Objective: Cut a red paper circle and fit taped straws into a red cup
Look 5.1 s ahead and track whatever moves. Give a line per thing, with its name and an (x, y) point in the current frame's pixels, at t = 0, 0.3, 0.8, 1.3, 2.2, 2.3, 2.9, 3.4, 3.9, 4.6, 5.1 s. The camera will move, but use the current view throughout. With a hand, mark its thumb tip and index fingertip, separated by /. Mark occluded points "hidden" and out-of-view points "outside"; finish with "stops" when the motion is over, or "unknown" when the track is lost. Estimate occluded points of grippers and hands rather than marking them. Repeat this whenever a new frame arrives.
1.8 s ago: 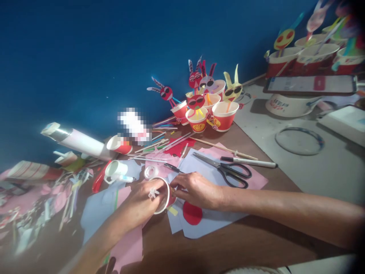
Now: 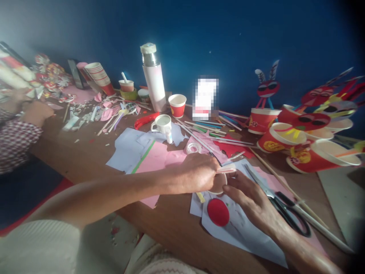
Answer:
red paper cup: (219, 183) (219, 183) (218, 182) (214, 178) (215, 178) (215, 177) (214, 176) (214, 177) (215, 176) (224, 184) (223, 191)
taped pale pink straws: (226, 170) (227, 170) (224, 168) (211, 165) (213, 165) (212, 163) (210, 164) (208, 164) (207, 165) (236, 185) (236, 192)
left hand: (218, 176)/(211, 181) (217, 180)/(210, 183) (217, 177)/(212, 183) (212, 173)/(213, 181) (215, 172)/(212, 178) (215, 173)/(212, 178) (217, 174)/(212, 178) (218, 174)/(211, 179) (219, 173)/(215, 180) (230, 200)/(255, 185) (228, 185)/(237, 170)
right hand: (224, 185)/(223, 183) (223, 184)/(222, 182) (223, 185)/(220, 180) (224, 184)/(217, 176) (228, 177)/(223, 180) (228, 178)/(224, 181) (227, 178)/(222, 179) (223, 180)/(218, 175) (227, 177)/(219, 176) (235, 171)/(229, 177) (233, 179)/(223, 174)

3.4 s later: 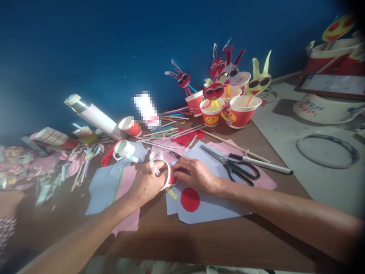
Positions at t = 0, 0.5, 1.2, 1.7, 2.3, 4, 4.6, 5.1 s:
red paper cup: (166, 176) (166, 175) (171, 178) (170, 185) (139, 174) (130, 177) (137, 179) (141, 176)
taped pale pink straws: (155, 169) (154, 170) (180, 174) (179, 180) (138, 170) (136, 174) (146, 177) (150, 175)
long wooden stick: (234, 146) (234, 146) (234, 146) (234, 146) hidden (168, 169) (169, 204) (171, 204)
left hand: (167, 172)/(163, 179) (167, 171)/(167, 178) (166, 192)/(171, 171) (165, 180)/(172, 162) (126, 168)/(137, 162) (119, 173)/(129, 164) (126, 174)/(134, 163) (131, 174)/(139, 166)
right hand: (176, 173)/(170, 172) (176, 171)/(172, 172) (175, 163)/(175, 170) (179, 170)/(171, 170) (188, 138)/(186, 141) (165, 181)/(169, 180) (147, 186)/(157, 199) (150, 183)/(157, 193)

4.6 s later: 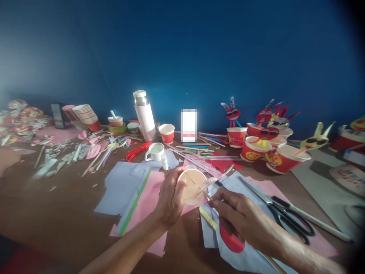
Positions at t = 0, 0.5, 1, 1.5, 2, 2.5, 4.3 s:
red paper cup: (192, 186) (193, 185) (193, 185) (187, 179) (196, 190) (197, 190) (200, 187)
taped pale pink straws: (204, 187) (205, 187) (204, 187) (191, 179) (198, 200) (200, 201) (223, 184)
long wooden stick: (237, 230) (237, 230) (243, 233) (227, 203) (255, 188) (267, 193) (267, 193)
left hand: (181, 177)/(190, 168) (183, 178)/(190, 174) (183, 176)/(188, 166) (177, 172)/(184, 165) (187, 182)/(190, 169) (187, 181)/(190, 170) (191, 181)/(199, 176)
right hand: (211, 198)/(221, 219) (208, 196)/(215, 211) (207, 190)/(205, 204) (230, 205)/(233, 215) (245, 180)/(237, 180) (224, 209)/(207, 187) (206, 183)/(201, 185)

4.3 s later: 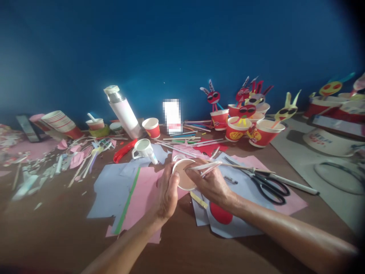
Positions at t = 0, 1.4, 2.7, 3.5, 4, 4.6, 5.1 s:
red paper cup: (185, 174) (185, 181) (191, 185) (187, 179) (188, 182) (189, 183) (190, 180)
taped pale pink straws: (206, 167) (190, 176) hidden hidden hidden (205, 194) (208, 187)
left hand: (175, 171)/(183, 165) (180, 177)/(183, 166) (187, 181)/(189, 169) (179, 178)/(182, 170) (187, 177)/(186, 170) (180, 179)/(188, 172) (182, 178)/(188, 174)
right hand: (191, 170)/(187, 172) (200, 189)/(186, 184) unknown

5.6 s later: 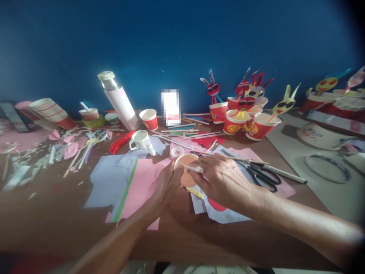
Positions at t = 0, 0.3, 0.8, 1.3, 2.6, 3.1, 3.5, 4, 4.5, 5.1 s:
red paper cup: (188, 170) (195, 158) (192, 163) (192, 160) (199, 155) (189, 152) (187, 151) (187, 149) (199, 146) (193, 158)
taped pale pink straws: (195, 169) (216, 150) (210, 158) (205, 155) (212, 138) (198, 136) (194, 136) (198, 134) (200, 131) (189, 138)
left hand: (183, 163)/(189, 160) (169, 154)/(174, 148) (175, 160)/(179, 157) (176, 159)/(183, 155) (181, 159)/(188, 157) (175, 155)/(180, 148) (173, 155)/(177, 147) (173, 154)/(178, 148) (182, 156)/(185, 145) (184, 159)/(185, 162)
right hand: (195, 168)/(197, 175) (209, 155)/(203, 160) (206, 159)/(200, 161) (207, 155)/(201, 159) (209, 138)/(212, 146) (215, 132)/(214, 136) (203, 153)/(208, 158) (212, 154)/(210, 159) (219, 145)/(218, 150) (212, 151)/(208, 155)

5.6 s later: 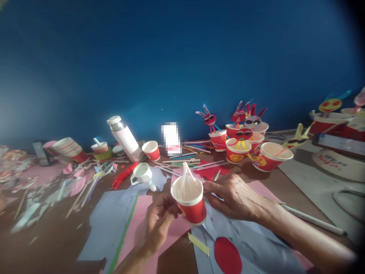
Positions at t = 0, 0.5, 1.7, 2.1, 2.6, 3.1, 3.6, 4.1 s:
red paper cup: (190, 199) (193, 198) (193, 203) (192, 189) (184, 198) (187, 200) (194, 211) (206, 241)
taped pale pink straws: (187, 177) (187, 178) (185, 193) (189, 177) (183, 184) (192, 184) (194, 190) (201, 206)
left hand: (178, 206)/(180, 202) (178, 209)/(184, 206) (169, 207)/(175, 200) (167, 202)/(169, 193) (189, 218)/(166, 177) (194, 219)/(170, 177) (204, 228)/(170, 179) (226, 268)/(173, 196)
right hand: (212, 195)/(206, 194) (213, 193)/(208, 194) (210, 189)/(205, 194) (208, 186)/(205, 187) (201, 194)/(200, 197) (195, 183)/(191, 177) (188, 194)/(192, 196) (199, 215)/(198, 212)

